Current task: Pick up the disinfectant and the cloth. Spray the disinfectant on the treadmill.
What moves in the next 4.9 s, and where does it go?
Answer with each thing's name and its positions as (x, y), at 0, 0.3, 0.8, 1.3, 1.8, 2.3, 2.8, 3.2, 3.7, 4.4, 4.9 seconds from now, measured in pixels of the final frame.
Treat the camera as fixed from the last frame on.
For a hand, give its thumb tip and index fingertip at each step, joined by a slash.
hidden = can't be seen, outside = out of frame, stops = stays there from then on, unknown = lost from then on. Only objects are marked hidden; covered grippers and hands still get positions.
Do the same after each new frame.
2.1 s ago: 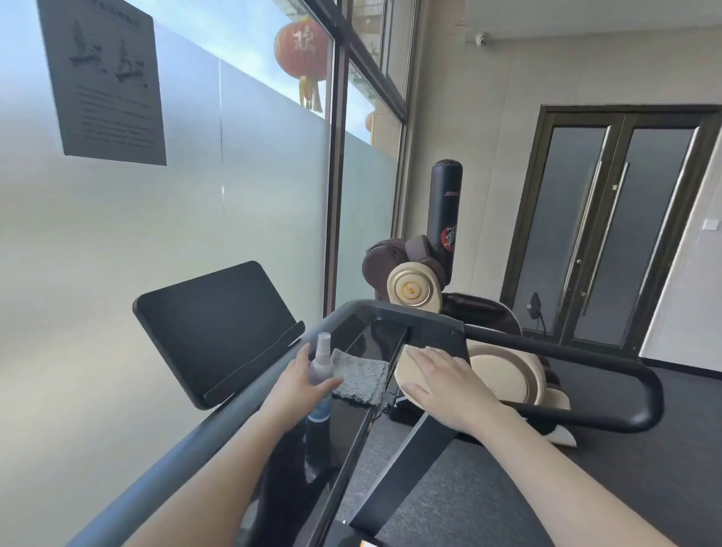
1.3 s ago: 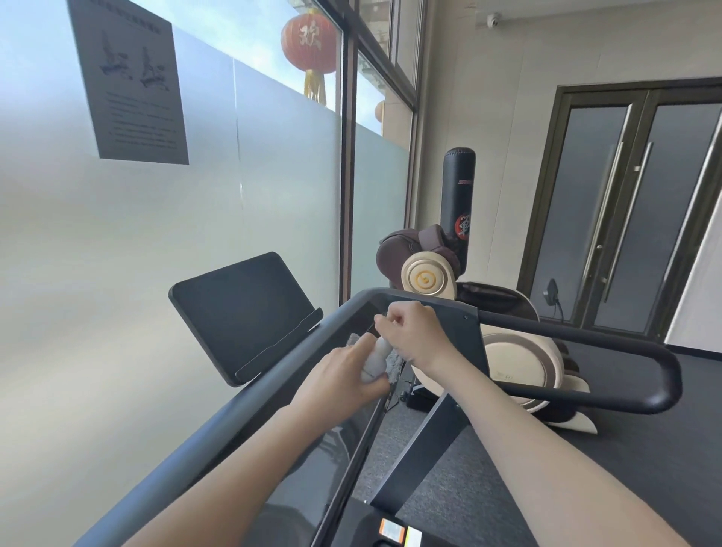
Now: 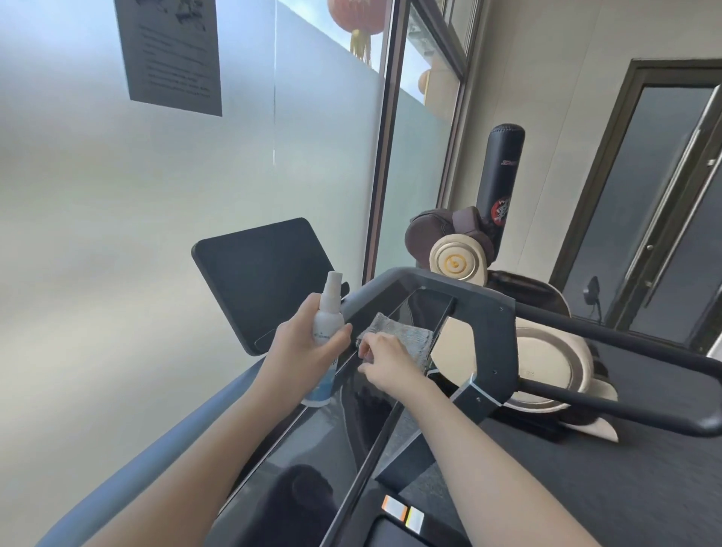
white and blue spray bottle: (326, 336) (331, 335) (326, 333) (320, 332) (343, 330) (449, 354) (536, 470) outside hidden hidden hidden
gray cloth: (406, 339) (406, 339) (386, 341) (383, 337) (425, 312) (540, 363) (673, 494) outside hidden hidden hidden
left hand: (349, 322)/(336, 317) (351, 322)/(338, 319) (345, 321)/(334, 318) (341, 320)/(329, 318) (365, 318)/(351, 317) (479, 348)/(460, 327) (555, 466)/(580, 378) outside/(706, 526) unknown
right hand: (363, 359)/(361, 352) (356, 358)/(352, 351) (391, 319)/(394, 305) (385, 320)/(389, 321) (435, 284)/(436, 286) (540, 314)/(547, 324) (634, 398)/(651, 411) outside unknown

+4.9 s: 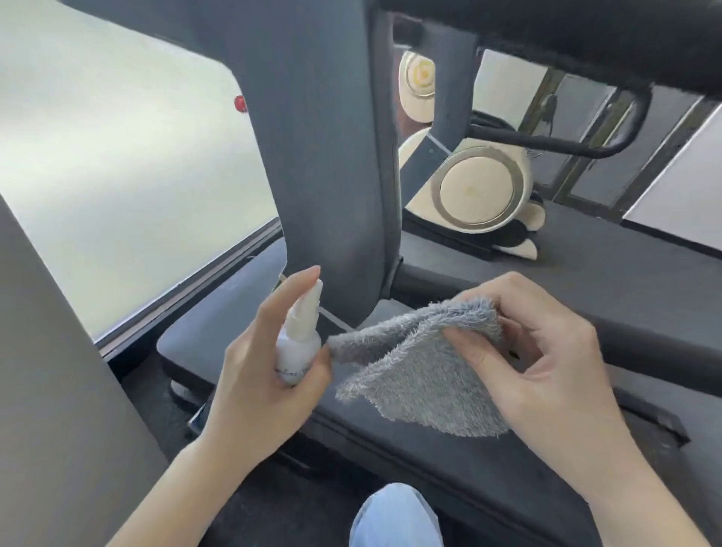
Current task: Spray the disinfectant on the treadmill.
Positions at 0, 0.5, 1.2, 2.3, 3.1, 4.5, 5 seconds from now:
white and blue spray bottle: (297, 350) (317, 429) (349, 363) (340, 347) (349, 306) (349, 371) (375, 322)
gray cloth: (423, 371) (390, 433) (460, 402) (409, 352) (414, 344) (412, 342) (429, 339)
left hand: (331, 352)/(327, 275) (328, 431)/(334, 405) (357, 363)/(363, 340) (344, 346)/(351, 328) (347, 308)/(350, 291) (349, 370)/(359, 353) (372, 325)/(379, 307)
right hand: (442, 328)/(444, 324) (394, 407)/(398, 407) (468, 380)/(467, 384) (411, 335)/(413, 337) (417, 328)/(419, 329) (414, 325)/(414, 324) (432, 322)/(432, 320)

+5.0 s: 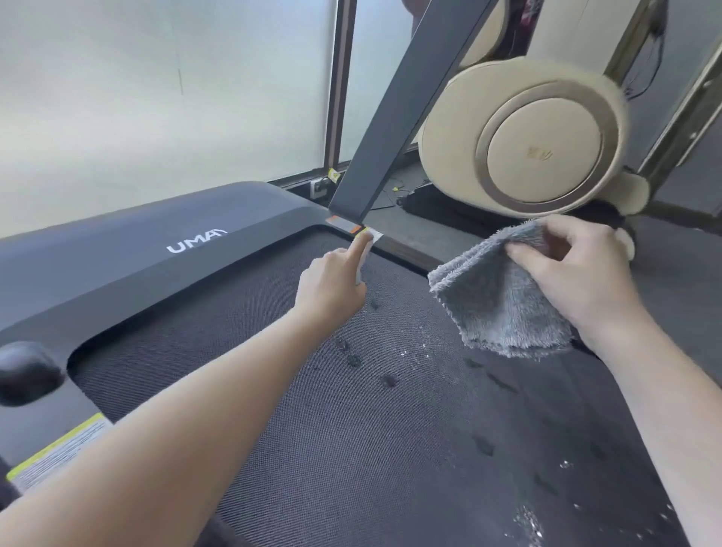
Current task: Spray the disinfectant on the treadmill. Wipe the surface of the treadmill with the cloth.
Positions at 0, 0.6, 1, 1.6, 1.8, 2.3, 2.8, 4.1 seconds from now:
white and blue spray bottle: (360, 268) (241, 237) (99, 238) (157, 252) (162, 252) (149, 265) (154, 281) (176, 294)
gray cloth: (499, 294) (346, 298) (219, 338) (241, 325) (244, 321) (185, 342) (345, 259) (372, 285)
left hand: (352, 276)/(369, 234) (242, 241)/(248, 188) (106, 239)/(108, 175) (163, 248)/(171, 197) (167, 249)/(173, 198) (160, 267)/(163, 215) (176, 281)/(174, 233) (193, 297)/(206, 248)
right hand: (508, 241)/(509, 238) (340, 260)/(351, 262) (212, 294)/(216, 293) (204, 340)/(214, 300) (210, 317)/(217, 290) (150, 353)/(139, 328) (329, 254)/(332, 239) (361, 277)/(362, 261)

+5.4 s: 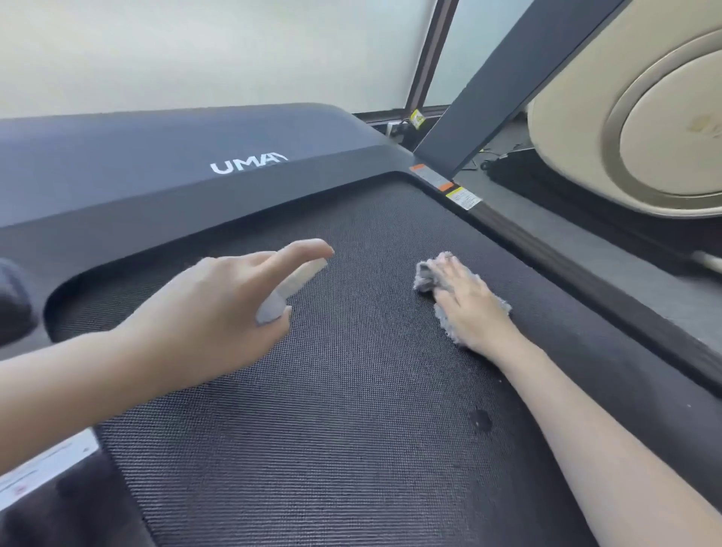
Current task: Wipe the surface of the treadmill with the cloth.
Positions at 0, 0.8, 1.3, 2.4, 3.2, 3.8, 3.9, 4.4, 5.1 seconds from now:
white and blue spray bottle: (272, 306) (269, 313) (234, 282) (209, 290) (190, 285) (265, 264) (298, 266) (350, 322) (389, 468)
gray cloth: (453, 297) (438, 303) (321, 397) (410, 298) (466, 298) (334, 331) (298, 391) (301, 535) outside
left hand: (294, 310)/(336, 244) (299, 320)/(346, 250) (260, 289)/(297, 210) (233, 295)/(275, 218) (225, 293)/(254, 214) (294, 274)/(332, 189) (328, 277)/(365, 190) (382, 337)/(424, 254) (423, 478)/(483, 400)
right hand: (437, 284)/(431, 255) (416, 298)/(417, 265) (303, 428)/(275, 365) (386, 283)/(391, 254) (455, 284)/(465, 261) (302, 328)/(312, 280) (265, 409)/(257, 346) outside/(252, 484) (634, 531)/(652, 474)

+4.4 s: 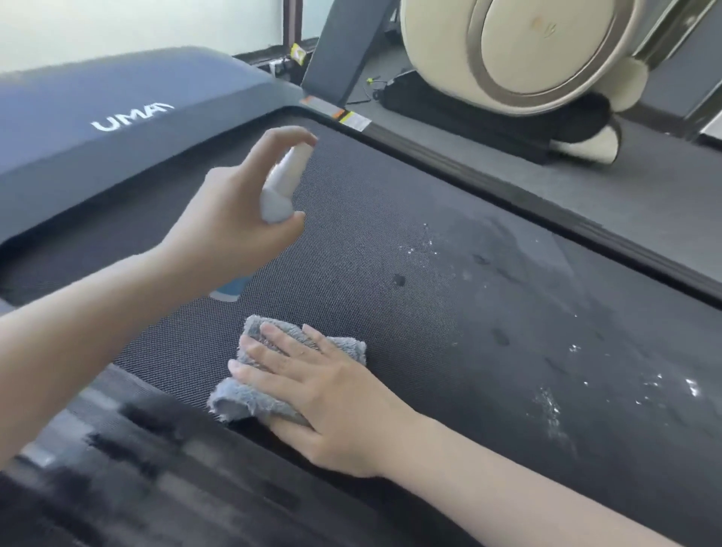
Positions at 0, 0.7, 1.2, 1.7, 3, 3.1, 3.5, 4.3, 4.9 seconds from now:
white and blue spray bottle: (274, 206) (327, 289) (366, 259) (390, 203) (321, 251) (317, 254) (328, 235) (324, 227) (299, 222)
gray cloth: (284, 370) (524, 323) (528, 325) (529, 325) (526, 325) (522, 322) (428, 294) (409, 286) (431, 228)
left hand: (300, 211)/(313, 142) (352, 294)/(373, 225) (365, 260)/(390, 210) (387, 208)/(405, 164) (332, 255)/(352, 199) (328, 256)/(351, 197) (343, 235)/(358, 173) (337, 231)/(351, 170) (316, 226)/(334, 163)
right hand: (264, 405)/(237, 351) (502, 313)/(510, 280) (502, 311)/(511, 277) (501, 311)/(510, 274) (498, 312)/(503, 278) (497, 308)/(499, 274) (408, 292)/(398, 254) (386, 292)/(365, 258) (416, 215)/(419, 195)

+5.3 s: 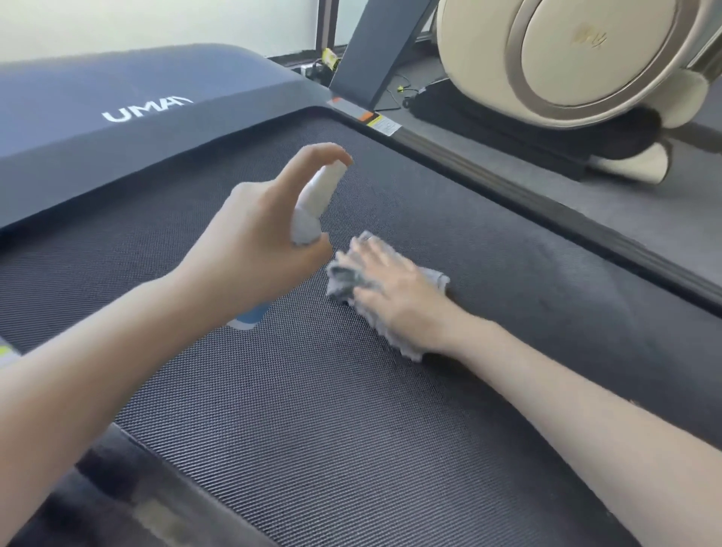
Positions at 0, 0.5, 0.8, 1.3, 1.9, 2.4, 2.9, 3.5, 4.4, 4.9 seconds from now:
white and blue spray bottle: (303, 229) (303, 227) (318, 237) (353, 248) (360, 250) (378, 249) (362, 237) (400, 259) (390, 251) (356, 265)
gray cloth: (381, 291) (460, 274) (500, 261) (406, 410) (473, 247) (483, 358) (442, 242) (526, 341) (483, 336) (461, 249)
left hand: (318, 237)/(345, 162) (322, 234)/(348, 161) (334, 242)/(362, 167) (370, 253)/(408, 172) (375, 256)/(414, 188) (390, 260)/(431, 188) (375, 243)/(417, 173) (403, 262)/(440, 209) (398, 262)/(433, 196) (367, 273)/(402, 206)
right hand: (352, 285)/(338, 245) (439, 258)/(434, 233) (485, 247)/(495, 226) (380, 435)/(350, 367) (462, 236)/(467, 213) (453, 351)/(439, 301) (425, 232)/(427, 206) (500, 329)/(499, 286) (455, 326)/(444, 280) (440, 238)/(448, 214)

